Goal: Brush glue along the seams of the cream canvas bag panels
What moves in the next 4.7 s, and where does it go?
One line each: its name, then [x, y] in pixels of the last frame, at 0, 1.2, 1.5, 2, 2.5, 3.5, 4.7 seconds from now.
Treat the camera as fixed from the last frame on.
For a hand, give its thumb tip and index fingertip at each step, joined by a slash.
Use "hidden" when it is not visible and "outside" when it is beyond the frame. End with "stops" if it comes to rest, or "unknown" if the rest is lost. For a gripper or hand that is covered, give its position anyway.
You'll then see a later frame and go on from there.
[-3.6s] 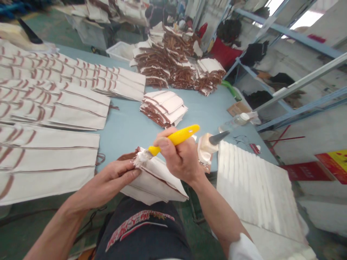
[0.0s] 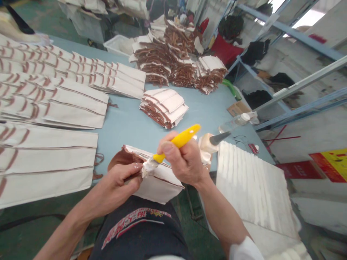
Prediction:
yellow-handled glue brush: [171, 148] [202, 164] [180, 152] [183, 143] [193, 137] [191, 167] [161, 153]
cream canvas bag with brown trim: [153, 179] [159, 179] [154, 173] [154, 175] [163, 171] [158, 198] hidden
left hand: [143, 174]/[145, 184] [149, 162]/[152, 166] [155, 167]/[154, 168] [152, 166]/[151, 169] [142, 170]/[144, 176] [138, 188]/[146, 197] unknown
right hand: [163, 141]/[158, 155] [186, 165]/[178, 163] [165, 152]/[158, 156] [174, 143]/[168, 139] [190, 134]/[182, 136] [188, 161]/[178, 173] [147, 150]/[149, 162]

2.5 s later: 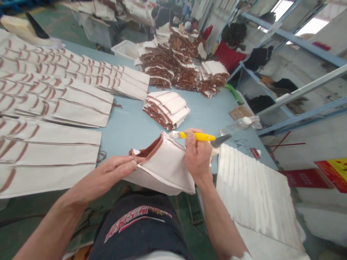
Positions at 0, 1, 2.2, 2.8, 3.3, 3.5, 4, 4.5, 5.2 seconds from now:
yellow-handled glue brush: [192, 136] [188, 160] [162, 146] [183, 155] [195, 162] [182, 167] [202, 161] [201, 158] [193, 148]
cream canvas bag with brown trim: [163, 166] [158, 192] hidden [156, 178] [157, 179] [156, 180] [162, 175] [166, 170] [170, 167]
left hand: [143, 164]/[145, 171] [138, 181]/[146, 191] unknown
right hand: [190, 133]/[183, 135] [186, 153]/[177, 167] [149, 142]/[150, 155] [177, 157]/[167, 158] [179, 164]/[170, 164] [178, 174]/[169, 170] [198, 162]/[187, 158] [190, 161]/[181, 161] [185, 150]/[181, 147]

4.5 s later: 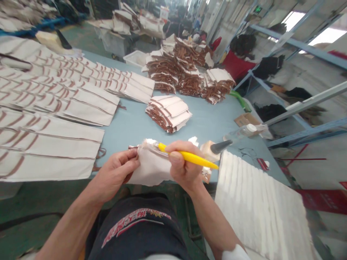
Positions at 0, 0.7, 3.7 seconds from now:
yellow-handled glue brush: [180, 154] [182, 147] hidden
cream canvas bag with brown trim: [151, 166] [156, 165] [102, 109]
left hand: [150, 168]/[149, 161] [145, 158]/[148, 162] [97, 95]/[94, 93]
right hand: [167, 154]/[161, 155] [174, 149]/[170, 146] unknown

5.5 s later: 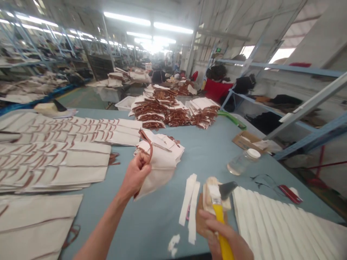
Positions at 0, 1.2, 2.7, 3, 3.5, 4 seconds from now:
cream canvas bag with brown trim: [156, 162] [118, 249] [128, 252] [127, 256] [122, 256] [123, 254]
left hand: [151, 165]/[147, 165] outside outside outside outside outside

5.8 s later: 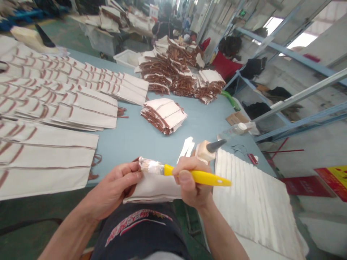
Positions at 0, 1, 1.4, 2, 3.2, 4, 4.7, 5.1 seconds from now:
yellow-handled glue brush: [184, 173] [188, 150] [179, 184] [177, 185] [187, 179] [170, 155] [172, 143] [182, 133]
cream canvas bag with brown trim: [153, 185] [149, 180] [140, 178] [141, 182] [149, 189] [148, 184] [148, 177] [153, 165]
left hand: [150, 178]/[142, 181] [141, 187]/[146, 193] [136, 184]/[139, 192] [139, 186]/[146, 192] [149, 179]/[147, 177] [148, 175]/[147, 172] [141, 169]/[145, 169] [141, 176]/[143, 185]
right hand: [173, 167]/[167, 172] [183, 146]/[176, 143] [178, 174]/[168, 182] [179, 172]/[171, 183] [177, 170]/[172, 171] [166, 152]/[161, 149] [171, 138]/[165, 142] [184, 128]/[177, 132]

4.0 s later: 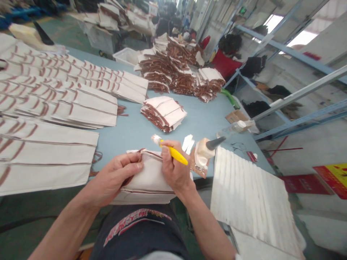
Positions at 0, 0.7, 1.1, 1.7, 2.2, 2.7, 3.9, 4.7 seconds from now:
yellow-handled glue brush: [170, 150] [173, 139] [182, 129] [178, 164] [172, 165] [182, 156] [181, 154] [176, 148]
cream canvas bag with brown trim: [149, 178] [148, 171] [153, 160] [139, 157] [137, 156] [138, 150] [157, 177] [151, 177]
left hand: [149, 168]/[148, 167] [142, 163]/[146, 164] [141, 170]/[143, 179] [141, 164]/[141, 176] [141, 163]/[145, 171] [142, 161]/[143, 170] [147, 160]/[150, 162] [145, 163]/[149, 162]
right hand: [167, 147]/[162, 145] [171, 134]/[165, 138] [184, 124]/[177, 128] [168, 160]/[164, 165] [166, 156]/[160, 162] [173, 153]/[166, 159] [171, 150]/[166, 157] [168, 146]/[163, 145]

